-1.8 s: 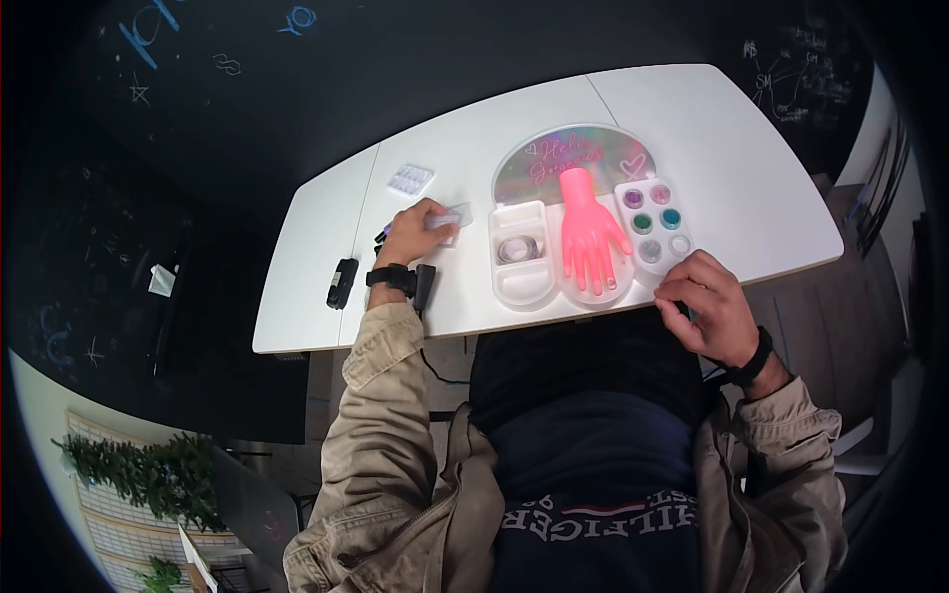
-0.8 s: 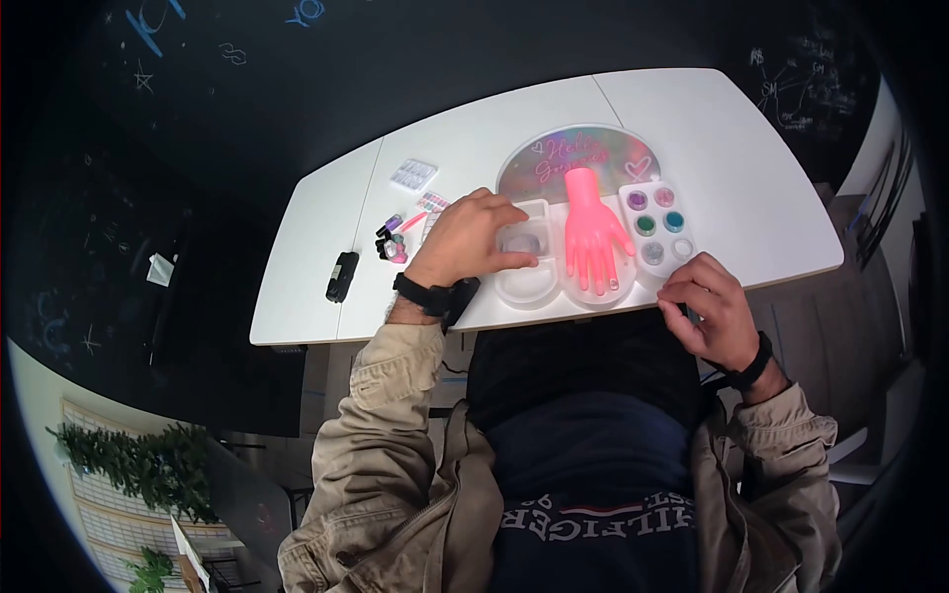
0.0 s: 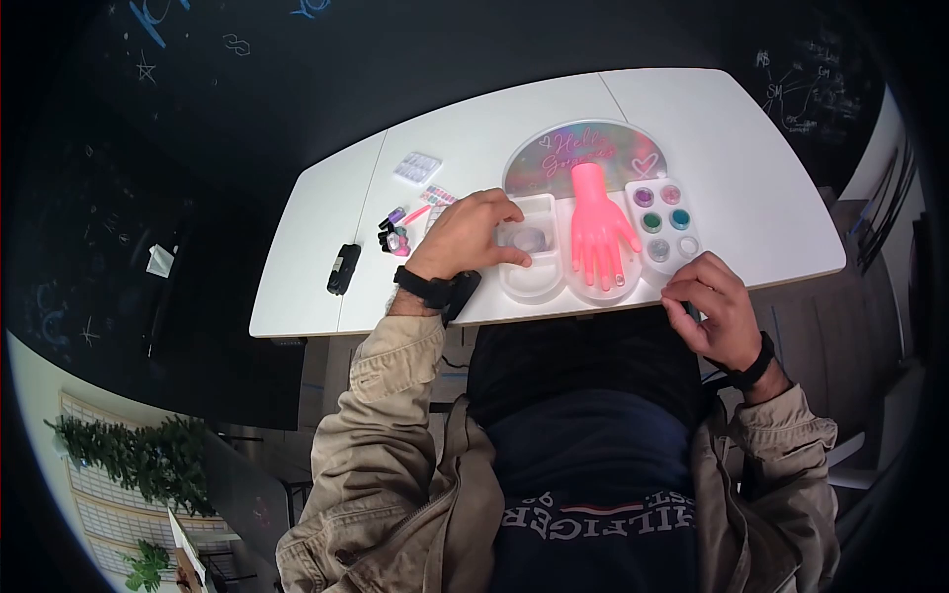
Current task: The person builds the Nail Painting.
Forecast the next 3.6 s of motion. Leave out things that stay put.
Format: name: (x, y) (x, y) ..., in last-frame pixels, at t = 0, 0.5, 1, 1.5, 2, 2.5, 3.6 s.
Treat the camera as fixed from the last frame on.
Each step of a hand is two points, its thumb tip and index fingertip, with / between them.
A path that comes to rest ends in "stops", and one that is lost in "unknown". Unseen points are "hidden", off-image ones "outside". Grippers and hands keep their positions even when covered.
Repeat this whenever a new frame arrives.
white tray of fake nails: (418, 168) (418, 168) (418, 168) (419, 168) (419, 168) (426, 168) (517, 176)
left hand: (527, 265)/(516, 219) (527, 268)/(532, 219) (525, 268)/(528, 220) (450, 162)/(447, 155) (410, 168)/(399, 157) (430, 181)/(403, 171) (484, 167)/(479, 156)

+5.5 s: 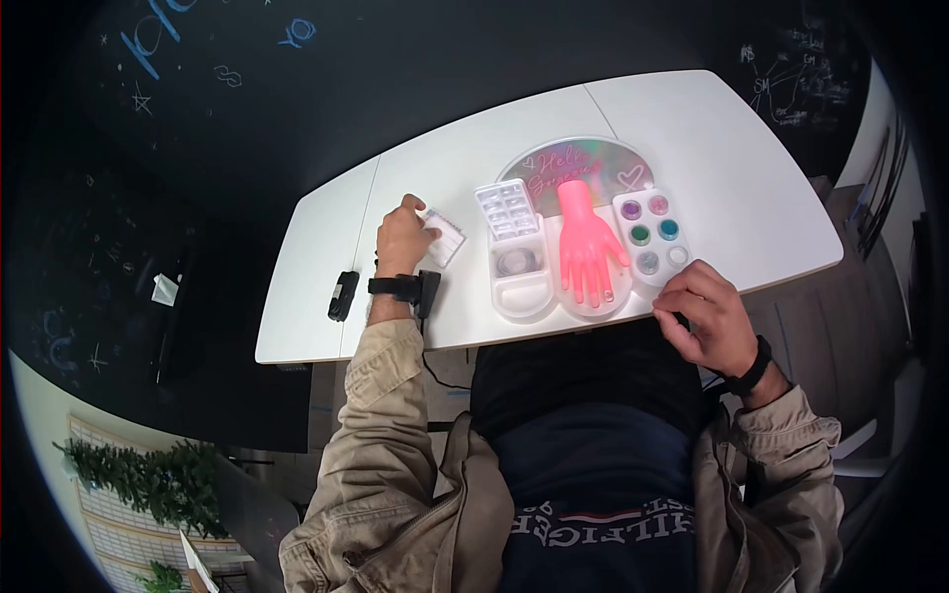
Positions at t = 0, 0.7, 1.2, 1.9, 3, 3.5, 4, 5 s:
sheet of white adhesive nail tabs: (442, 239) (453, 223) (439, 193) (510, 214) (511, 225) stops
colorful nail sticker sheet: (440, 224) (440, 224) (440, 224) (440, 224) (440, 224) (444, 229) (451, 234) (466, 186)
left hand: (437, 236)/(420, 212) (428, 212)/(436, 205) (420, 184)/(414, 176) (502, 208)/(499, 196) (424, 206)/(422, 189) (454, 255)/(431, 216) (454, 264)/(433, 213) (444, 189)/(440, 185)

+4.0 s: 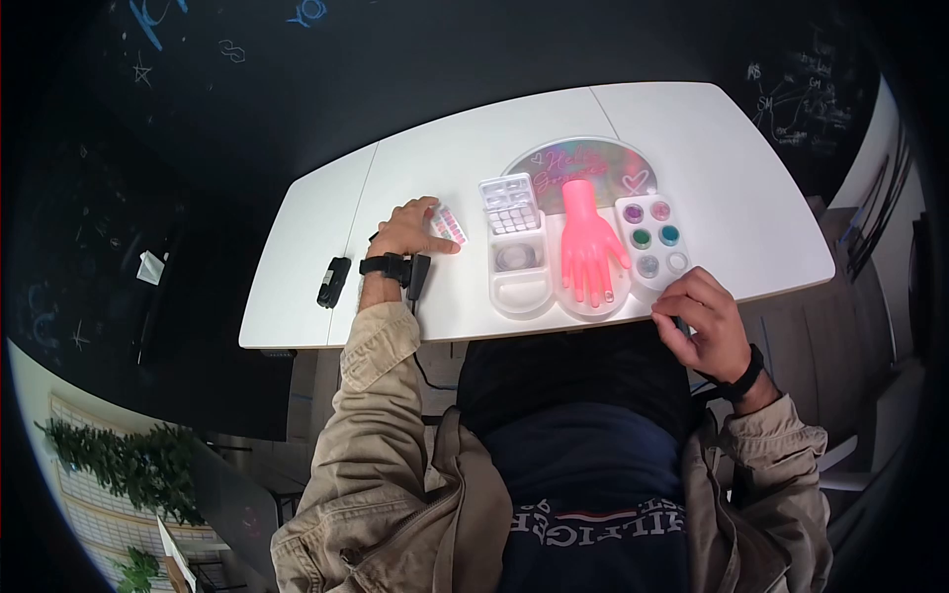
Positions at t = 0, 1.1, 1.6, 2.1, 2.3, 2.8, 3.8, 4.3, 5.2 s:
colorful nail sticker sheet: (449, 225) (472, 177) (508, 196) stops
small pink nail file: (409, 229) (409, 229) (409, 229) (409, 229) (409, 229) (405, 224) (451, 217) (497, 223) (496, 226)
left hand: (450, 256)/(432, 203) (450, 178)/(446, 174) (493, 193)/(480, 186) (428, 176)/(424, 164) (368, 178)/(360, 162) (402, 229)/(406, 217) (444, 212)/(449, 203) (489, 211)/(487, 205) (451, 206)/(447, 204)

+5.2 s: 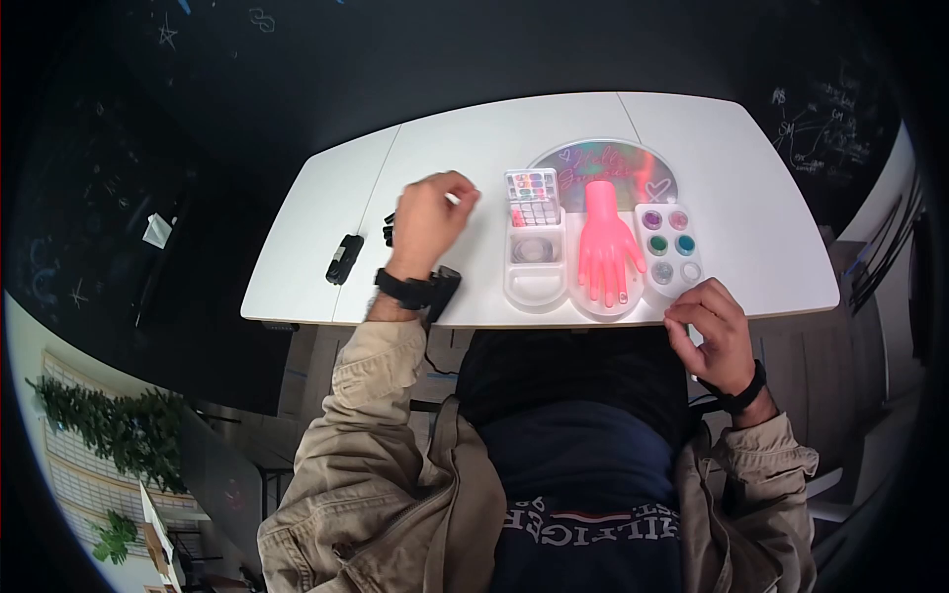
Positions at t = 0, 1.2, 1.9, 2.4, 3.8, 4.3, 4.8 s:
pair of pink nail polish bottles: hidden hidden (402, 242) (409, 239) (539, 277) (530, 276) (528, 279)
left hand: (474, 193)/(470, 191) (454, 233)/(441, 224) (392, 248)/(384, 232) (410, 257)/(401, 238) (524, 279)/(538, 269) (516, 279)/(535, 269) (527, 286)/(534, 278)

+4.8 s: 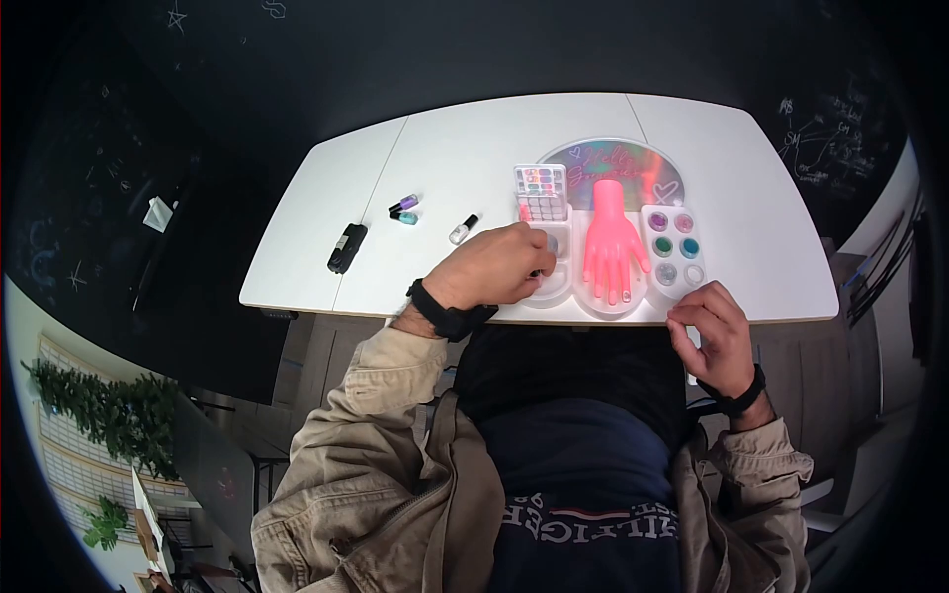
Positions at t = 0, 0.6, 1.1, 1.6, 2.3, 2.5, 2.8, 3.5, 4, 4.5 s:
purple nail polish bottle: (403, 203) (405, 203) (406, 203) (415, 207) (555, 270) (551, 273) (551, 274) (546, 268) stops
teal nail polish bottle: (403, 218) (403, 218) (403, 218) (403, 218) (403, 218) (403, 218) (403, 218) (404, 220) (451, 188) (561, 275)
left hand: (532, 281)/(539, 273) (455, 190)/(462, 178) (408, 210)/(403, 194) (414, 212)/(414, 198) (544, 272)/(561, 257) (539, 272)/(562, 253) (537, 262)/(565, 243) (391, 223)/(398, 209) (442, 199)/(449, 184) (549, 276)/(564, 270)

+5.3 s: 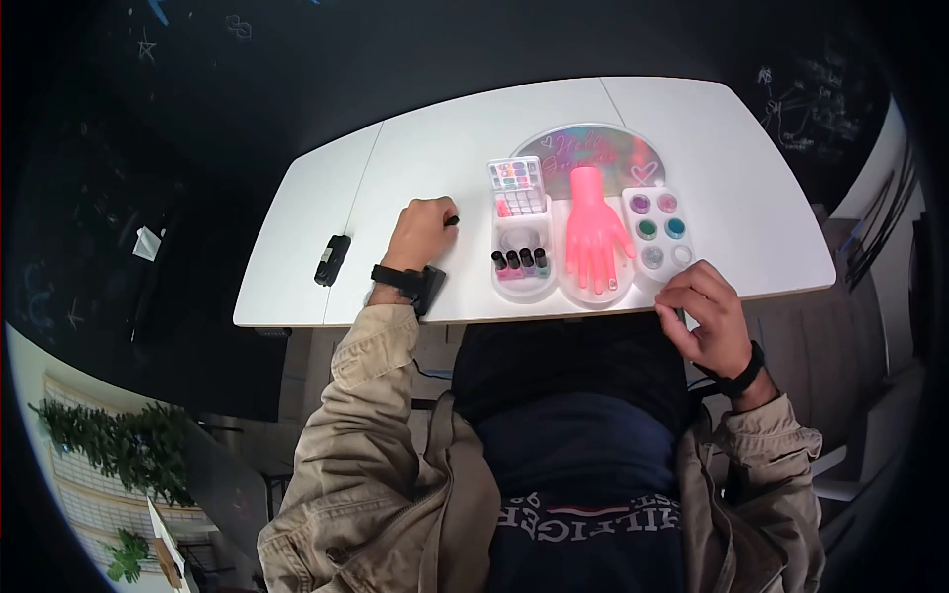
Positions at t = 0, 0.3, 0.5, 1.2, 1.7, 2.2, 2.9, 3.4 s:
white nail polish bottle: (449, 224) (451, 206) (490, 243) (515, 268) (517, 276) stops
black rectangular device: (332, 259) (332, 259) (332, 259) (332, 259) (336, 253) (338, 248) (344, 245) (331, 233)
left hand: (454, 231)/(450, 216) (461, 219)/(456, 202) (499, 258)/(495, 234) (521, 282)/(512, 257) (411, 206)/(392, 201) (354, 258)/(328, 241) (353, 257)/(336, 239) (343, 241)/(317, 226)

